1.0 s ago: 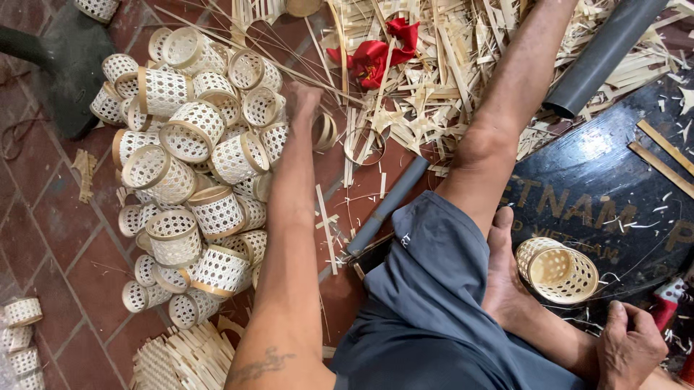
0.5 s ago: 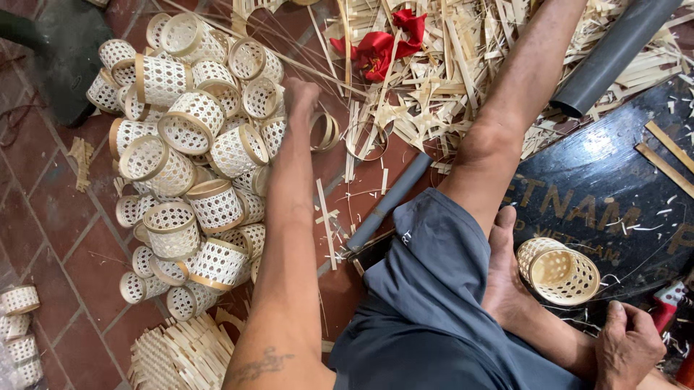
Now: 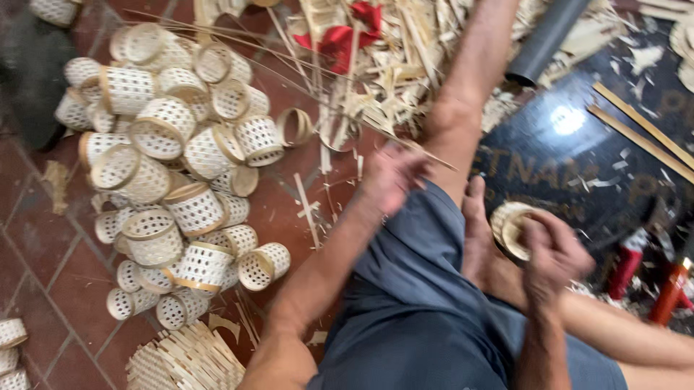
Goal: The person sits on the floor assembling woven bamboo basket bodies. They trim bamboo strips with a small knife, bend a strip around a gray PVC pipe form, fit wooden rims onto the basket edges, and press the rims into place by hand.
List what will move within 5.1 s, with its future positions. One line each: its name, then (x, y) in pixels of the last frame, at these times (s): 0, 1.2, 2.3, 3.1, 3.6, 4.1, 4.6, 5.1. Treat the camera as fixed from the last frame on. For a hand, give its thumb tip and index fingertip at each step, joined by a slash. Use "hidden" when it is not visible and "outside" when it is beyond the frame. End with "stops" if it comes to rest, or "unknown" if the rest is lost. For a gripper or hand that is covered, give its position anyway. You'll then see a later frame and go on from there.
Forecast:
long thin bamboo strip: (403, 142) hidden outside (668, 323) outside outside outside outside
knife with red-orange handle: (680, 271) (680, 279) outside outside outside hidden hidden hidden
right hand: (533, 226)/(533, 221) (676, 251)/outside outside/(620, 386) outside outside outside outside outside

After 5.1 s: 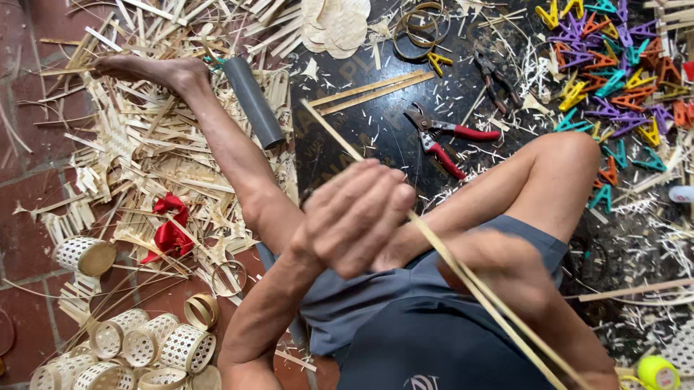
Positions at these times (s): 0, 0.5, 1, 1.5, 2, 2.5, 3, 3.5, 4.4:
long thin bamboo strip: (434, 241) (439, 242) (531, 221) (415, 88) (384, 121) (297, 96) (355, 118) (424, 163) (480, 121)
knife with red-orange handle: hidden hidden (442, 234) (433, 217) (406, 208) (424, 75) (451, 97) stops
left hand: (407, 213)/(408, 190) (398, 202)/(398, 180) (392, 180)/(395, 167) (383, 182)/(384, 173) (356, 180)/(360, 176) (341, 185)/(346, 185) (367, 196)/(372, 194) (359, 277)/(365, 275) (280, 102)/(253, 109)
right hand: (482, 286)/(456, 285) (457, 249)/(434, 246) (451, 211)/(415, 175) (417, 168)/(395, 150) (389, 160)/(373, 163) (389, 65)/(387, 42) (384, 144)/(373, 144) (452, 116)/(448, 110) (494, 117)/(488, 124)

